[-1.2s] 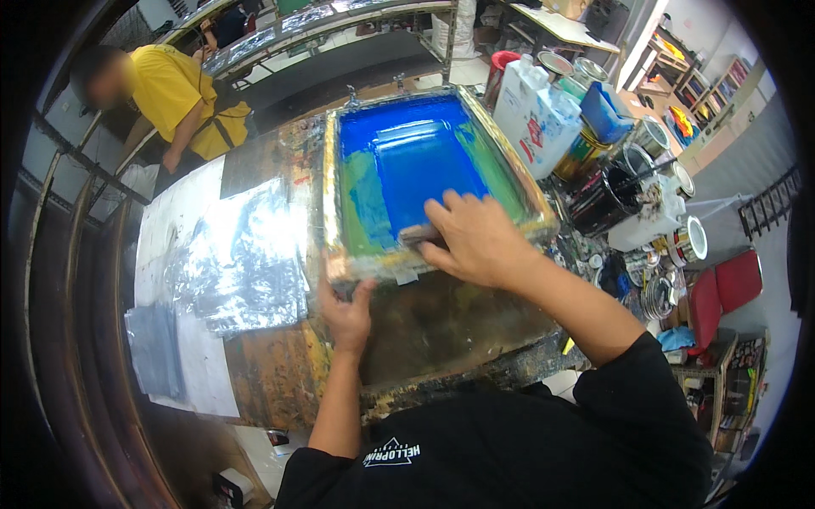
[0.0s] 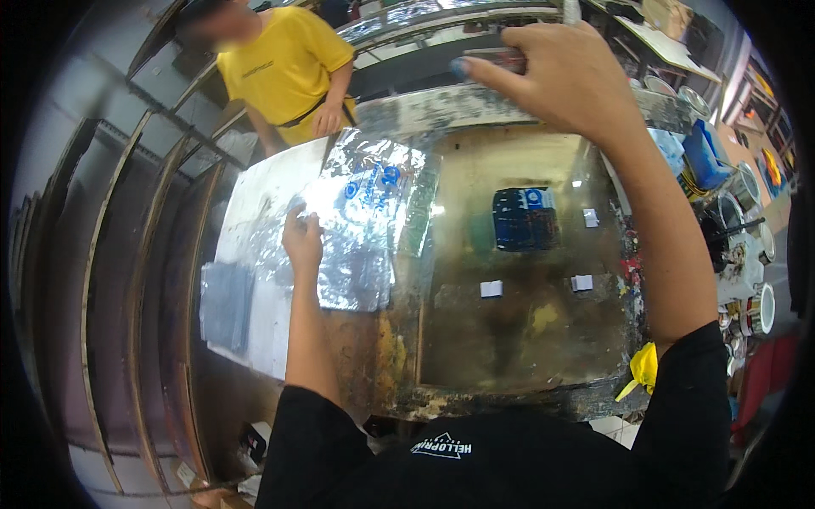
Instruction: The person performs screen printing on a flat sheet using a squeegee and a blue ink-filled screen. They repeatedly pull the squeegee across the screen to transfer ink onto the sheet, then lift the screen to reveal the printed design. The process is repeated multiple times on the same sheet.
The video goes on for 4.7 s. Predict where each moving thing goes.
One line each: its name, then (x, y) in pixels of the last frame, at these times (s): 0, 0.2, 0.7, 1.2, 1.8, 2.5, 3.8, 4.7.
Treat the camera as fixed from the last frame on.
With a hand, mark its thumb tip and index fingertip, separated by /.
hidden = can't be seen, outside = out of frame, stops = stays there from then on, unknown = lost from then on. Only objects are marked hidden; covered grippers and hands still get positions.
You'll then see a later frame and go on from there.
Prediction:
wooden screen frame with blue ink: (490, 108) (496, 123) (487, 118) (519, 115) (527, 113) (520, 204) (520, 202) (531, 112)
squeegee: (509, 60) (518, 76) (522, 75) (502, 58) (524, 191) (527, 276) (516, 178) (507, 59)
clear plastic sheet: (376, 195) (305, 192) (305, 192) (305, 192) (305, 192) hidden hidden hidden
clear plastic sheet: hidden hidden (311, 275) (508, 221) (540, 219) hidden hidden (543, 214)
left hand: (316, 214)/(304, 206) (363, 269)/(337, 242) (341, 258)/(335, 251) (543, 305)/(524, 246) (572, 324)/(559, 263) (474, 307)/(434, 275) (463, 304)/(419, 266) (485, 276)/(467, 258)
right hand: (467, 72)/(529, 70) (482, 85)/(537, 81) (487, 84)/(539, 76) (469, 67)/(541, 81) (463, 50)/(531, 65) (539, 291)/(530, 272) (521, 190)/(514, 172) (472, 68)/(537, 80)

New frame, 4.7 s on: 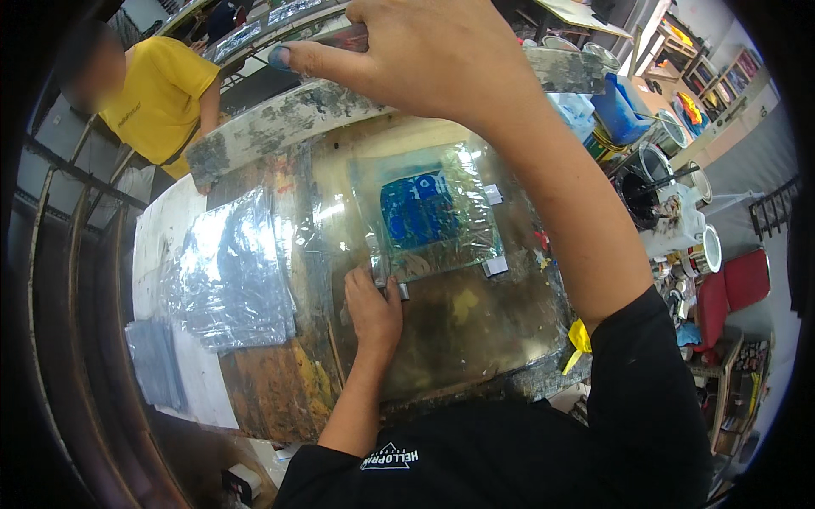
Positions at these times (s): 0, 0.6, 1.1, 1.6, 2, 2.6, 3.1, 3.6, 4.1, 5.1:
wooden screen frame with blue ink: (388, 99) (317, 113) (331, 128) (346, 138) (387, 119) (405, 174) (414, 196) (412, 198) (414, 192) (380, 118)
squeegee: (350, 41) (365, 42) (387, 62) (373, 74) (344, 60) (392, 175) (430, 266) (402, 167) (399, 139) (355, 54)
clear plastic sheet: (427, 214) (235, 231) (139, 222) (139, 222) (139, 222) (139, 222) hidden hidden hidden hidden
clear plastic sheet: hidden hidden (233, 307) (314, 258) (426, 213) (430, 262) hidden hidden hidden (424, 214)
left hand: (390, 278)/(367, 263) (209, 262)/(193, 257) (270, 308)/(261, 299) (401, 323)/(358, 269) (494, 303)/(470, 233) (333, 273)/(308, 240) (387, 317)/(340, 285) (386, 323)/(344, 292) (383, 321)/(324, 286) (383, 280)/(358, 264)
right hand: (301, 64)/(396, 58) (312, 70)/(390, 48) (340, 76)/(406, 59) (325, 93)/(396, 67) (293, 77)/(396, 74) (383, 188)/(404, 147) (443, 280)/(432, 264) (412, 175)/(402, 163) (404, 151)/(395, 134) (310, 69)/(396, 67)

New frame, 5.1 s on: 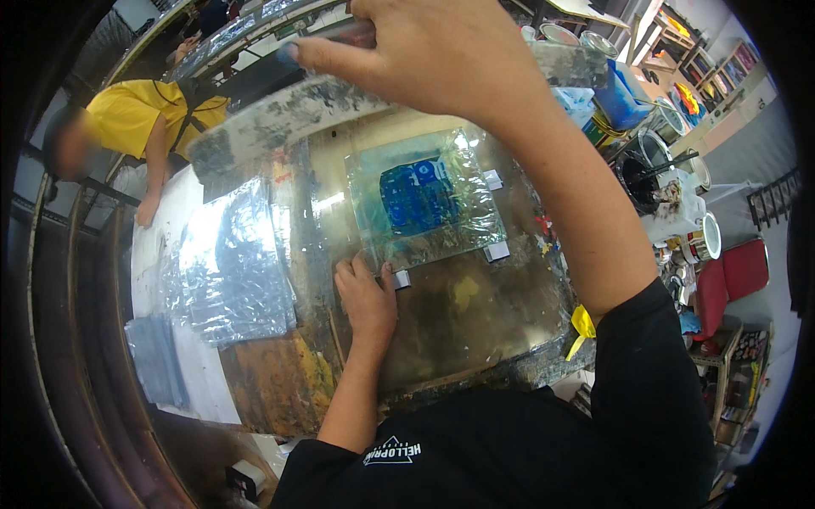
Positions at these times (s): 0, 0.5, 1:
wooden screen frame with blue ink: (382, 99) (312, 100) (332, 111)
squeegee: (357, 36) (365, 28) (393, 41)
clear plastic sheet: (424, 201) (271, 212) (235, 231)
left hand: (384, 268)/(358, 252) (207, 254)/(203, 246) (279, 307)/(262, 291)
right hand: (312, 49)/(398, 49) (305, 43)/(400, 42) (351, 57)/(407, 46)

